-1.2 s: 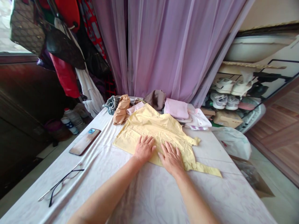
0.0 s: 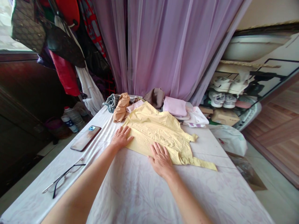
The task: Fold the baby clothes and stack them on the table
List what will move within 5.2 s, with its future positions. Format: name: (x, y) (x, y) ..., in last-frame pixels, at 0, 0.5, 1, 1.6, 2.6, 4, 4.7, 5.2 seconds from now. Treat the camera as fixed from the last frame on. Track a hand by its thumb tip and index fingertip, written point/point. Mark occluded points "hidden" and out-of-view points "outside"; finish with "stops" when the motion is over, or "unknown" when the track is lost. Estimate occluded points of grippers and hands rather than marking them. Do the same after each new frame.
left hand: (133, 136)/(130, 128) (133, 136)/(130, 129) (146, 141)/(144, 133) (132, 135)/(128, 128) (132, 135)/(128, 127) (128, 133)/(125, 127) (128, 133)/(125, 127) unknown
right hand: (149, 155)/(151, 145) (161, 157)/(162, 147) (162, 158)/(162, 148) (164, 157)/(165, 148) (162, 153)/(161, 144) (162, 153)/(161, 145) unknown

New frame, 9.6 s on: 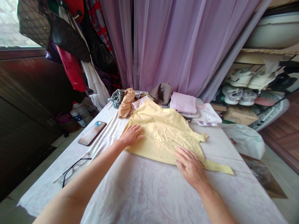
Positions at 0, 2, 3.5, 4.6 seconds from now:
yellow baby garment with straps: (160, 134) (159, 135) (158, 141) (161, 144)
left hand: (142, 136)/(142, 129) (144, 95)/(143, 96) (133, 122)/(130, 120) (149, 129)/(145, 120)
right hand: (176, 160)/(172, 152) (185, 122)/(185, 123) (177, 139)/(173, 136) (149, 127)/(150, 122)

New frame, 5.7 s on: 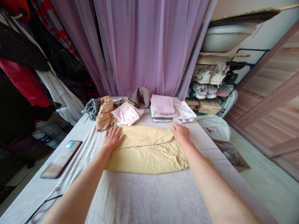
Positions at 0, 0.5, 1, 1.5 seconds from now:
right hand: (172, 127)/(172, 127) (171, 130)/(172, 131) (162, 125)/(160, 121) (176, 140)/(172, 138)

